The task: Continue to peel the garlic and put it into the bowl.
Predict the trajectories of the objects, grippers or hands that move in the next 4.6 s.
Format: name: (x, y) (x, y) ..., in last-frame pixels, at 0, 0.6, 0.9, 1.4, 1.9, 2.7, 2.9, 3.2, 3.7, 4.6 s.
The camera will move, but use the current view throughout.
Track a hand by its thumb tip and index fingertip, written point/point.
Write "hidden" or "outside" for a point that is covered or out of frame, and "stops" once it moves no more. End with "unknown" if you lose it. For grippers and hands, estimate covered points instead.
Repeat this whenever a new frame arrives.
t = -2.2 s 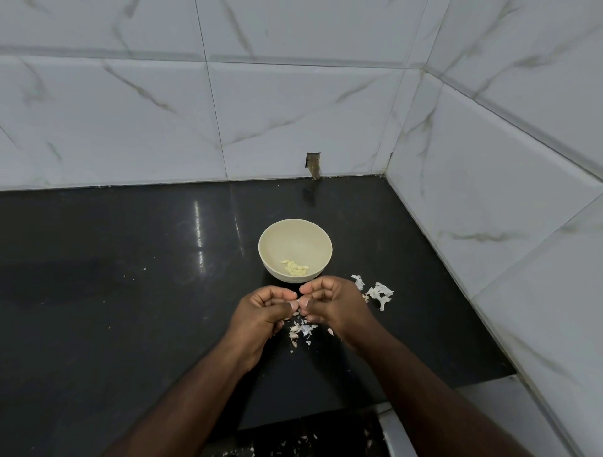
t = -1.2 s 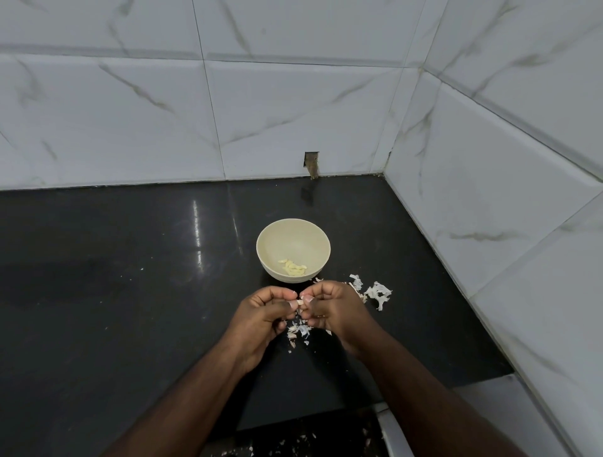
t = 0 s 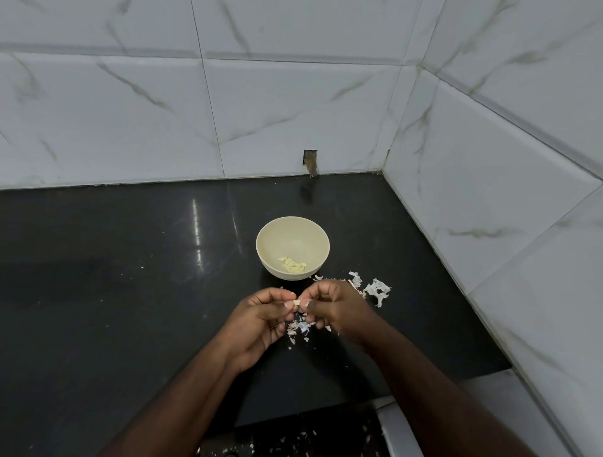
small garlic clove: (297, 302) (296, 305) (296, 301) (301, 298) (301, 297) (294, 294) (293, 293) (310, 263) hidden hidden
pinkish garlic clove: hidden hidden hidden hidden hidden (282, 313) (282, 313) (282, 313) (277, 316) (284, 294)
left hand: (295, 308)/(297, 298) (295, 310)/(298, 300) (294, 307)/(297, 297) (300, 302)/(294, 292) (298, 302)/(293, 292) (290, 299)/(284, 291) (291, 297)/(286, 291) (272, 291)/(275, 291) (279, 313)/(279, 308) (285, 298)/(281, 294)
right hand: (302, 305)/(300, 305) (301, 307)/(301, 306) (301, 302)/(300, 302) (304, 299)/(304, 302) (303, 298)/(301, 301) (304, 294)/(304, 283) (291, 296)/(291, 283) (314, 266)/(307, 256) (296, 292)/(293, 291) (308, 298)/(303, 291)

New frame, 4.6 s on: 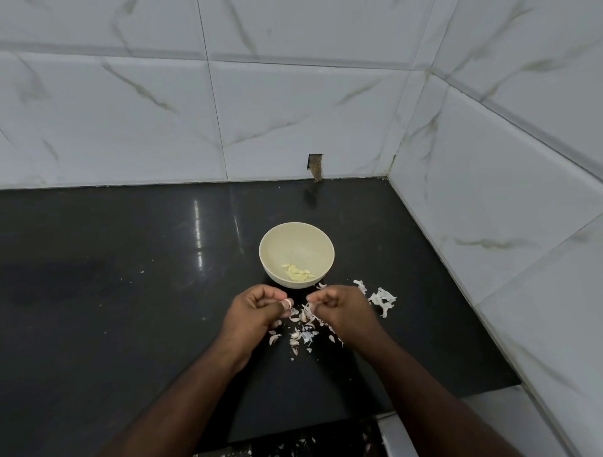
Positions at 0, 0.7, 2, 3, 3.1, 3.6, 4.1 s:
pinkish garlic clove: (287, 303) (291, 307) (297, 303) (300, 303) (297, 303) (302, 305) (304, 307)
left hand: (288, 307)/(285, 303) (297, 312)/(291, 303) (297, 308)/(295, 303) (301, 304)/(302, 299) (300, 304)/(301, 299) (303, 304)/(301, 302) (305, 305)/(306, 306)
right hand: (312, 307)/(307, 300) (314, 297)/(311, 308) (298, 305)/(298, 306) (312, 302)/(310, 307) (316, 300)/(314, 304) (307, 306)/(302, 299) (301, 310)/(306, 305)

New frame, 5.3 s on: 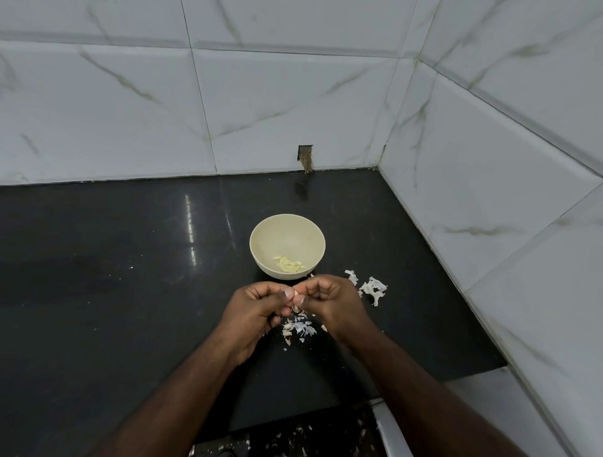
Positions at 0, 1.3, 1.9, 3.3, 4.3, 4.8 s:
right hand: (293, 300)/(292, 294) (299, 289)/(295, 289) (294, 298)/(298, 301) (294, 296)/(290, 299) (296, 293)/(293, 297) (300, 288)/(295, 293)

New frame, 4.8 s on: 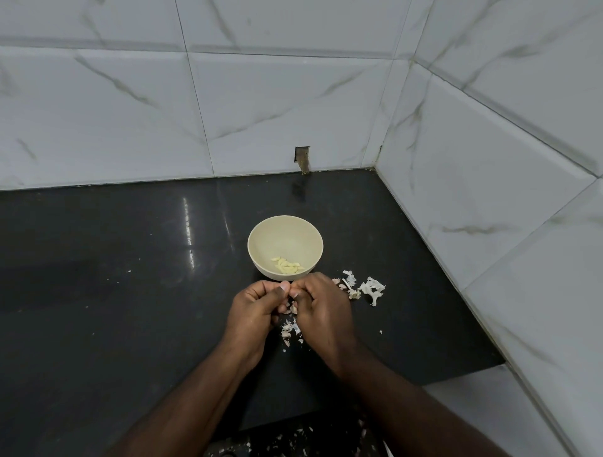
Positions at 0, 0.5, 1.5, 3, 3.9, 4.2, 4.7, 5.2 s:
left hand: (289, 283)/(291, 295) (284, 293)/(287, 287) (286, 296)/(285, 298) (291, 295)/(288, 296) (286, 297)/(290, 297) (286, 297)/(290, 296) (290, 300)/(293, 299) (293, 303)/(297, 301)
right hand: (298, 289)/(293, 295) (296, 293)/(289, 296) (291, 296)/(291, 301) (293, 295)/(290, 286) (299, 293)/(290, 286) (302, 293)/(294, 281) (291, 301)/(295, 288) (302, 299)/(296, 287)

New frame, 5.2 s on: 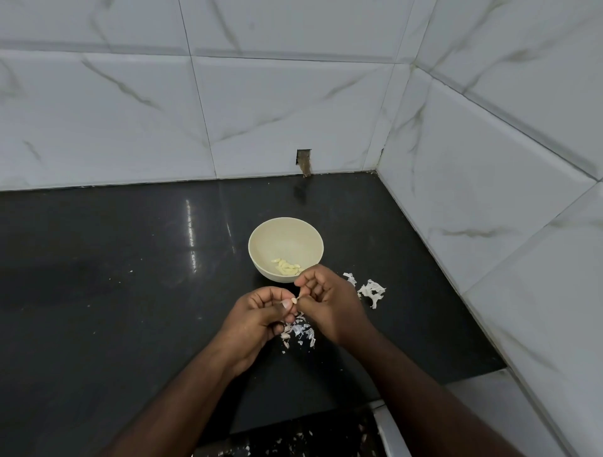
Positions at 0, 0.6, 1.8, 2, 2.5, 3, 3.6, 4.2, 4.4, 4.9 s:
left hand: (292, 305)/(297, 302) (291, 301)/(293, 295) (292, 304)/(287, 290) (292, 306)/(288, 292) (289, 295)/(292, 289) (292, 297)/(293, 296) (294, 297)/(298, 289) (288, 295)/(291, 292) (286, 298)/(290, 294) (288, 298)/(292, 287)

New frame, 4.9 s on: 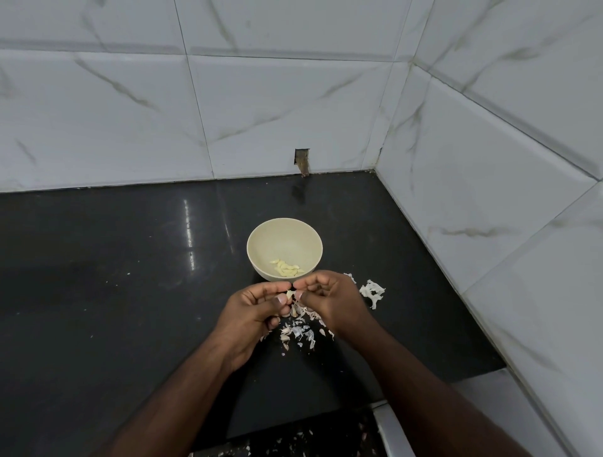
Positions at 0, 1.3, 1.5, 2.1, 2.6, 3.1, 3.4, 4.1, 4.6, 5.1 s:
pinkish garlic clove: (290, 294) (305, 268) hidden hidden hidden hidden hidden hidden hidden hidden
unpeeled garlic clove: hidden hidden hidden hidden hidden (290, 314) (287, 309) (290, 302) (290, 297) (298, 303)
left hand: (288, 299)/(291, 288) (272, 298)/(278, 295) (280, 311)/(291, 304) (281, 321)/(292, 318) (278, 318)/(287, 313) (275, 316)/(283, 310) (282, 306)/(284, 304) (291, 304)/(292, 301) (289, 299)/(294, 295) (294, 304)/(298, 305)
right hand: (297, 295)/(294, 287) (308, 271)/(302, 264) (304, 268)/(295, 261) (289, 333)/(287, 320) (311, 305)/(307, 302) (297, 310)/(292, 313) (291, 305)/(287, 302) (292, 300)/(295, 304) (308, 297)/(304, 300) (303, 304)/(303, 299)

